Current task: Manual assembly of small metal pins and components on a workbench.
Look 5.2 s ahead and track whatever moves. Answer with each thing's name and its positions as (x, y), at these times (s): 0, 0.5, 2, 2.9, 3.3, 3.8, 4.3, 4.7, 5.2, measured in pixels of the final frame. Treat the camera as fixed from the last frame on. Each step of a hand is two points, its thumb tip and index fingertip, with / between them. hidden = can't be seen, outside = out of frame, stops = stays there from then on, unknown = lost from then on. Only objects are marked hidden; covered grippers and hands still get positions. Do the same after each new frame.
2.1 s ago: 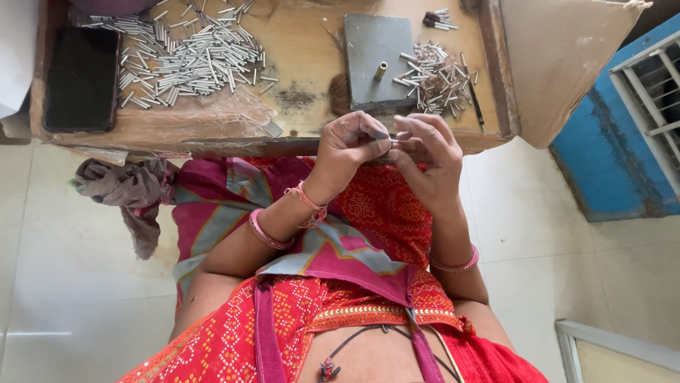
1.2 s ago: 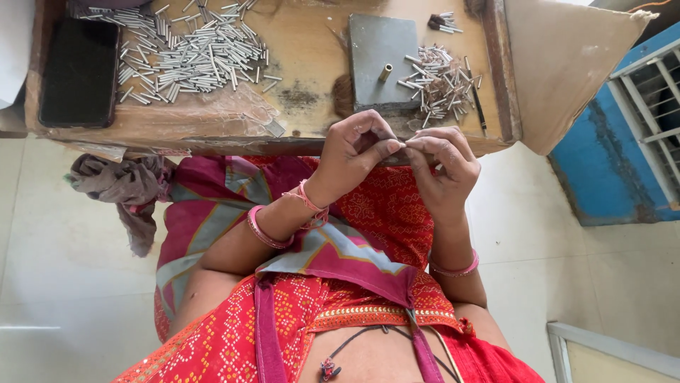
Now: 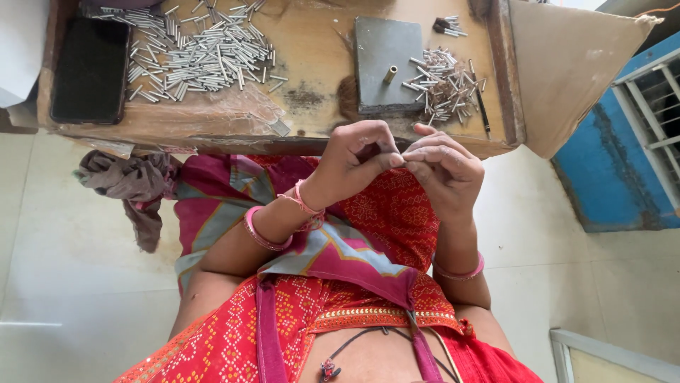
small brass tube mould: (390, 74) (390, 74) (390, 74) (390, 74) (390, 74) (386, 73) (384, 86) stops
small tuft of brown bristles: hidden hidden hidden (375, 135) (380, 133) (389, 109) (397, 86) (395, 85) (391, 83)
left hand: (396, 152)/(385, 153) (355, 127)/(354, 83) (340, 107)/(340, 103) (365, 134)/(368, 125) (379, 135)/(375, 137) (390, 81)/(386, 61) (390, 95)/(379, 87) (386, 96)/(379, 85) (383, 95)/(377, 84)
right hand: (406, 160)/(411, 155) (428, 94)/(430, 84) (358, 133)/(357, 126) (376, 144)/(376, 147) (384, 143)/(387, 132) (401, 116)/(399, 116) (404, 76)/(402, 76) (393, 81)/(391, 74) (396, 96)/(399, 67)

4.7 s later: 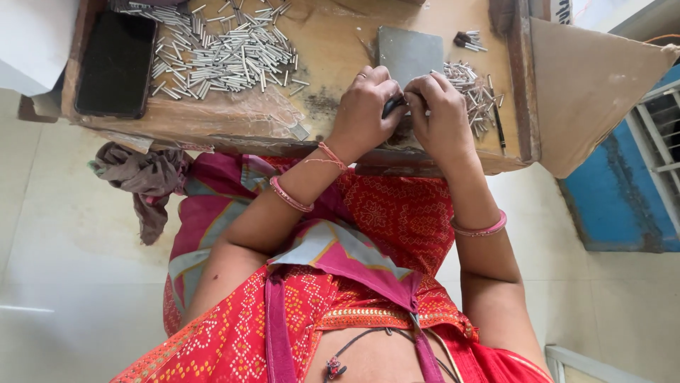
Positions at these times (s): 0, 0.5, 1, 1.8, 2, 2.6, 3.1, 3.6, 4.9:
small tuft of brown bristles: (412, 99) (409, 97) (410, 115) (412, 150) (414, 166) (369, 141) (327, 117) (372, 147) (400, 157)
left hand: (402, 109)/(396, 98) (400, 109)/(394, 97) (400, 110)/(395, 98) (403, 151)/(399, 151) (399, 162)/(399, 158) (393, 180)/(406, 166) (311, 122)/(310, 117) (370, 153)/(366, 151) (386, 151)/(396, 145)
right hand: (412, 95)/(410, 88) (413, 110)/(419, 83) (409, 95)/(411, 90) (467, 149)/(456, 154) (426, 170)/(428, 163) (412, 171)/(414, 169) (372, 144)/(376, 134) (374, 163)/(379, 147) (416, 154)/(413, 152)

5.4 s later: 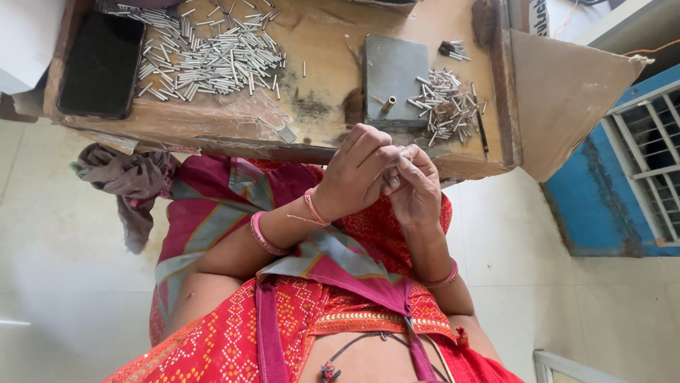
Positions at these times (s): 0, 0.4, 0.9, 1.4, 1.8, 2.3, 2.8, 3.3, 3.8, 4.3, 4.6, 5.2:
small tuft of brown bristles: (396, 158) (403, 163) (412, 171) (406, 171) (407, 175) hidden hidden hidden hidden hidden hidden hidden
small silver ferrule: hidden hidden (405, 169) (401, 170) (402, 173) (407, 176) (408, 181) (409, 182) (406, 183) (406, 179) (406, 176) hidden
left hand: (391, 167)/(397, 148) (398, 182)/(405, 167) (399, 172)/(393, 168) (399, 173)/(391, 169) (397, 176)/(388, 172) (400, 177)/(396, 174) (402, 178)/(397, 178) (406, 183)/(394, 187) (404, 187)/(394, 184) (405, 181)/(392, 186) (405, 179)/(392, 179) (361, 140)/(359, 99)
right hand: (407, 161)/(405, 157) (409, 183)/(405, 171) (421, 173)/(421, 169) (409, 172)/(413, 171) (401, 179)/(408, 166) (412, 179)/(415, 169) (409, 182)/(416, 173) (405, 186)/(414, 181) (408, 185)/(414, 181) (409, 183)/(415, 181) (408, 178)/(412, 174) (439, 98)/(455, 84)

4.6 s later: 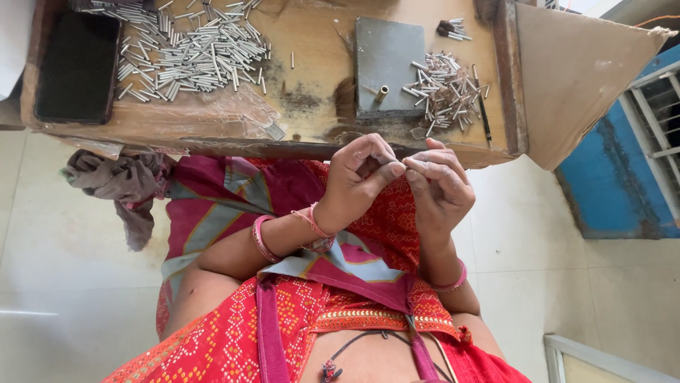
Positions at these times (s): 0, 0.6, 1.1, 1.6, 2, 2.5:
small brass tube mould: (380, 95) (380, 95) (373, 81) (388, 69) (395, 61) (395, 61)
left hand: (402, 167)/(388, 168) (355, 127)/(351, 82) (355, 52)/(362, 57) (326, 23)/(351, 30) (330, 31)/(336, 39) (344, 86)/(342, 76)
right hand: (405, 167)/(410, 162) (438, 78)/(455, 61) (384, 87)/(380, 66) (388, 77)/(390, 61) (350, 85)/(348, 75) (355, 86)/(354, 81)

